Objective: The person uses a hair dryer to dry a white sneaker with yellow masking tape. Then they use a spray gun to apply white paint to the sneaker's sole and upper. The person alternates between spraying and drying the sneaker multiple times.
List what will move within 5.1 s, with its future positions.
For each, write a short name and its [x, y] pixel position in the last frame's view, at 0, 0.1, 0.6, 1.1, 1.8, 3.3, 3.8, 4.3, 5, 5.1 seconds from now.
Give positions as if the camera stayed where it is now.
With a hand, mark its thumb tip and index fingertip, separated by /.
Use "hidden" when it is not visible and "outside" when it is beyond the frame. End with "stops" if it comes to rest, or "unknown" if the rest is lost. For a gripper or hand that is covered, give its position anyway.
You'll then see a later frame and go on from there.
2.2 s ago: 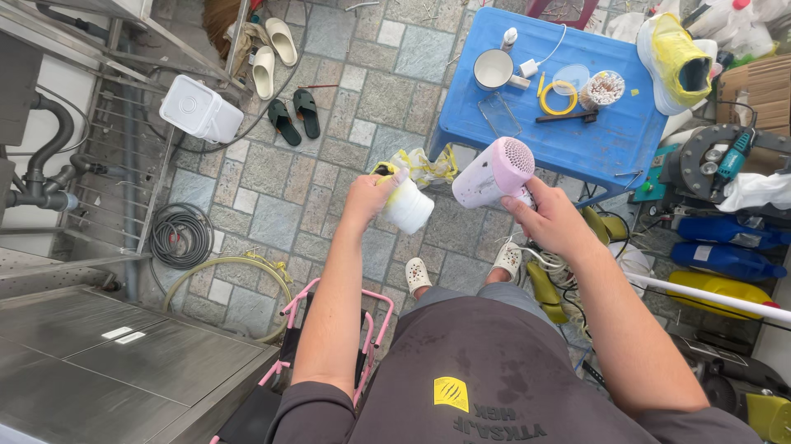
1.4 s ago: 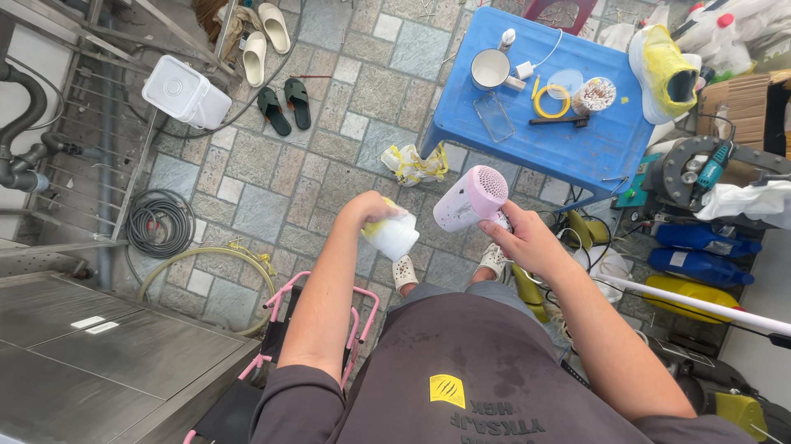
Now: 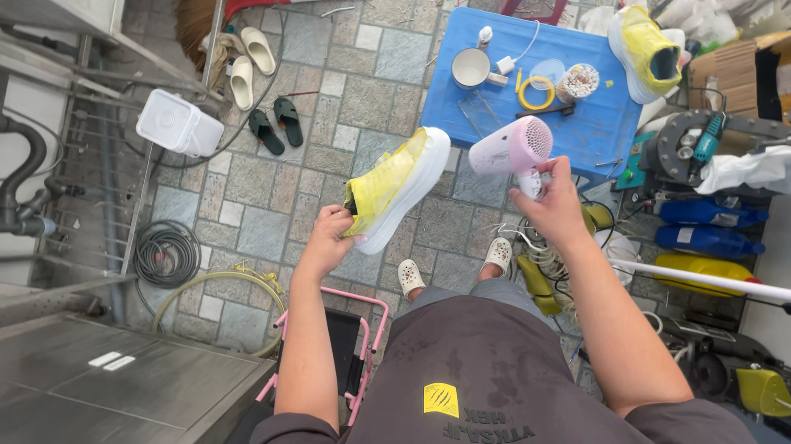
white sneaker with yellow masking tape: [395, 187] [404, 193] [426, 158] [445, 137] [515, 105] hidden hidden hidden hidden hidden
pink and white hair dryer: [514, 149] [532, 139] [581, 152] [592, 128] [681, 93] stops
left hand: [361, 242]/[357, 228] [361, 244]/[361, 227] [398, 215]/[396, 202] [442, 186]/[436, 176] [486, 148]/[485, 136] unknown
right hand: [513, 193]/[540, 170] [532, 177]/[549, 163] [572, 178]/[580, 174] [567, 138]/[580, 132] [582, 162]/[597, 145] unknown

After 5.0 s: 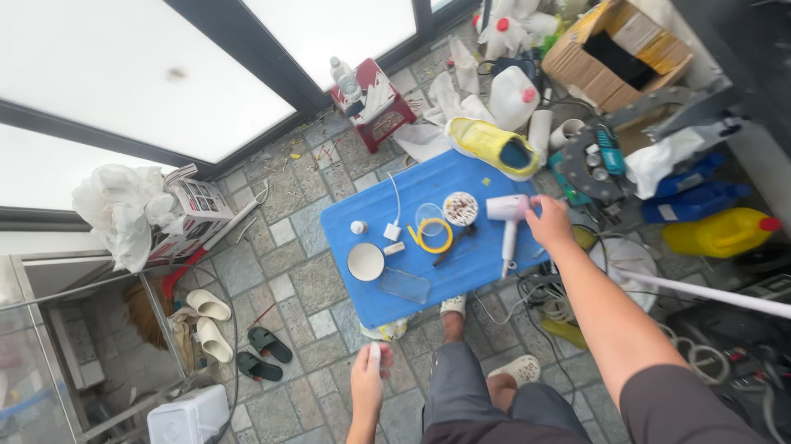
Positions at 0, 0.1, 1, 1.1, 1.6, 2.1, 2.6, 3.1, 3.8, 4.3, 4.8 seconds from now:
white sneaker with yellow masking tape: [493, 147] [493, 147] [513, 217] [530, 258] outside outside outside outside outside outside [527, 417]
left hand: [371, 350]/[384, 350] [372, 356]/[384, 357] [438, 397]/[438, 390] [442, 418]/[442, 407] outside outside/[497, 443] outside outside outside outside outside
right hand: [526, 211]/[532, 200] [503, 192]/[516, 175] [558, 255]/[543, 240] [576, 303]/[561, 282] outside outside outside outside outside outside outside

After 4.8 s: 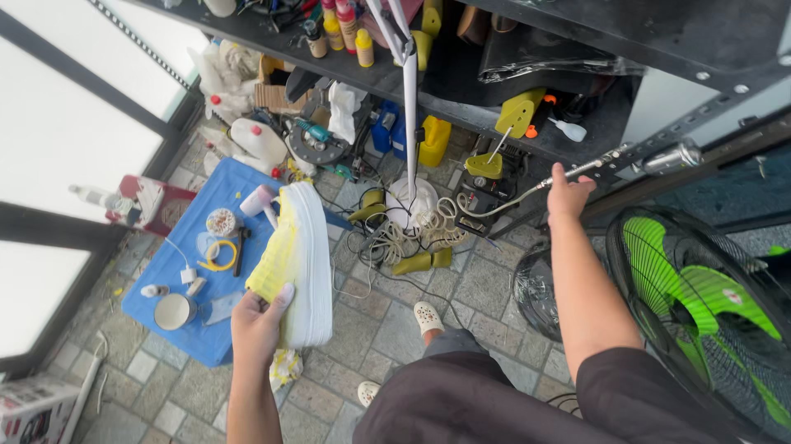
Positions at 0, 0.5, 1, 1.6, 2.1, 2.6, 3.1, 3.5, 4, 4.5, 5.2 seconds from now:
white sneaker with yellow masking tape: [294, 265] [264, 287] [241, 338] outside outside outside outside outside outside outside outside
metal spray gun with paint cup: [633, 160] [597, 142] [470, 228] [209, 396] outside outside outside outside outside outside outside
left hand: [287, 289]/[285, 279] [265, 315]/[262, 306] [236, 369]/[236, 359] outside outside outside outside outside outside outside outside
right hand: [558, 163]/[580, 174] [578, 147]/[596, 147] [456, 270]/[454, 272] [228, 422]/[243, 408] outside outside outside outside outside outside outside

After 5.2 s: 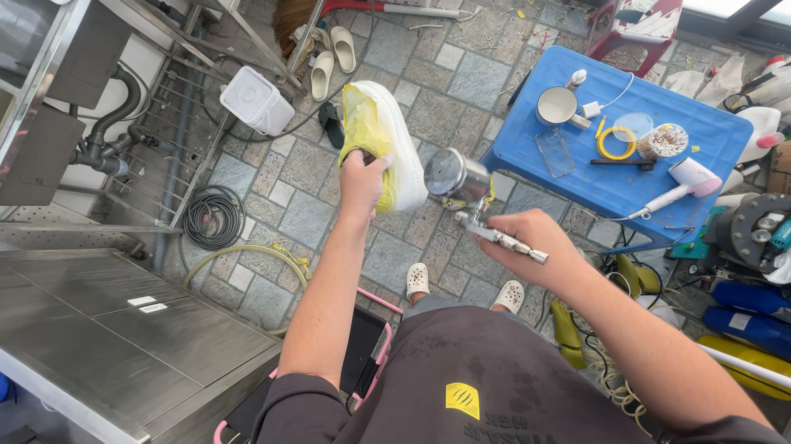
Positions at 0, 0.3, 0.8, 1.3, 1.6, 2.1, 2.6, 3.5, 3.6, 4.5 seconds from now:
white sneaker with yellow masking tape: [381, 143] [382, 147] [401, 159] [405, 161] [402, 160] [400, 192] [390, 200] [412, 201] [412, 200] [406, 196]
metal spray gun with paint cup: [471, 207] [471, 232] [497, 180] [489, 198] [470, 239] [501, 193] [502, 192] [478, 219] [477, 225] [462, 225]
left hand: [389, 156]/[383, 144] [383, 161]/[380, 148] [384, 187]/[389, 170] [371, 195]/[379, 170] [368, 190]/[377, 165] [397, 213]/[403, 174] [381, 227]/[381, 182] [407, 192]/[382, 184] [408, 190]/[382, 184] [406, 172]/[380, 177]
right hand: [479, 242]/[493, 245] [480, 269]/[497, 274] [492, 215]/[508, 226] [487, 235]/[497, 241] [470, 278]/[493, 290] [492, 226]/[511, 225] [495, 228]/[506, 227] [481, 254]/[498, 258] [484, 257]/[495, 260] [470, 259]/[485, 253]

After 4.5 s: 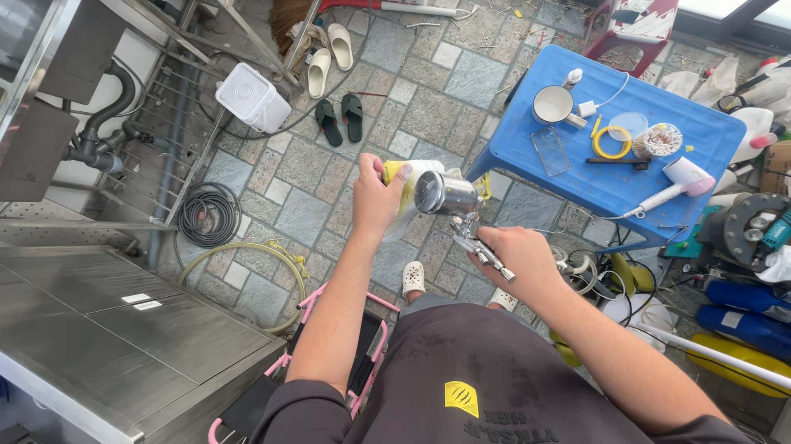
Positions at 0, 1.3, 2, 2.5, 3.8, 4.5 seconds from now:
white sneaker with yellow masking tape: [407, 191] [409, 188] [371, 186] [411, 182] [419, 188] [410, 183]
metal spray gun with paint cup: [462, 220] [513, 198] [506, 219] [530, 166] [498, 194] [479, 211]
left hand: [406, 167]/[381, 171] [405, 190]/[372, 171] [368, 167]/[352, 167] [379, 131]/[379, 140] [398, 120]/[397, 137] [395, 116]/[387, 138]
right hand: [471, 253]/[485, 248] [500, 234]/[510, 231] [500, 245]/[513, 236] [469, 198]/[488, 188] [465, 232]/[480, 227] [485, 248]/[492, 244]

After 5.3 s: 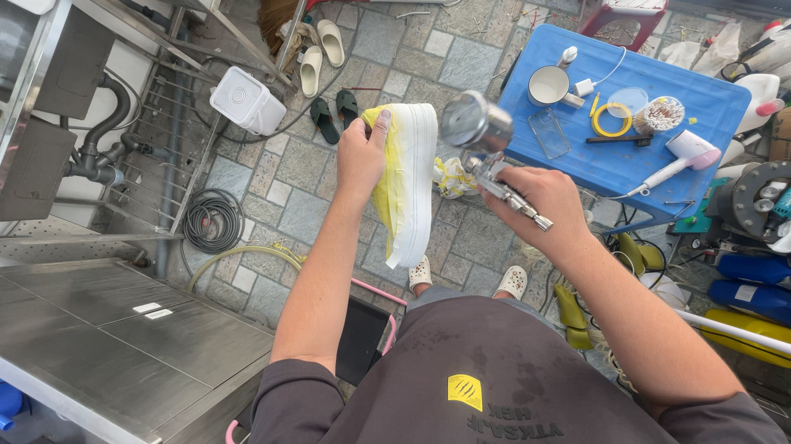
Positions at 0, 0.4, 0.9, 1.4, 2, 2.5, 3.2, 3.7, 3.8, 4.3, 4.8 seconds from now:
white sneaker with yellow masking tape: [405, 181] [402, 179] [405, 185] [402, 183] [403, 181] [403, 178] [409, 163] [409, 162] [410, 163] [415, 171] [433, 179]
metal spray gun with paint cup: [487, 158] [473, 209] [497, 161] [470, 195] [478, 198] [475, 190] [481, 197] [478, 194] [482, 201] [487, 182] [523, 175]
left hand: [386, 114]/[382, 138] [383, 112]/[377, 134] [395, 120]/[386, 138] [393, 117]/[386, 134] [391, 112]/[385, 134] [393, 111]/[382, 132] [389, 119]/[378, 137] [389, 121]/[381, 139] [390, 121]/[380, 140] [397, 129]/[387, 146] [414, 141]/[404, 151]
right hand: [484, 195]/[492, 189] [489, 242]/[495, 239] [495, 195]/[502, 200] [482, 228]/[495, 225] [489, 230]/[494, 230] [481, 222]/[494, 218] [475, 227]/[483, 234] [473, 226]/[481, 234] [479, 234]/[487, 242] [476, 217]/[490, 230] [506, 211]/[510, 221]

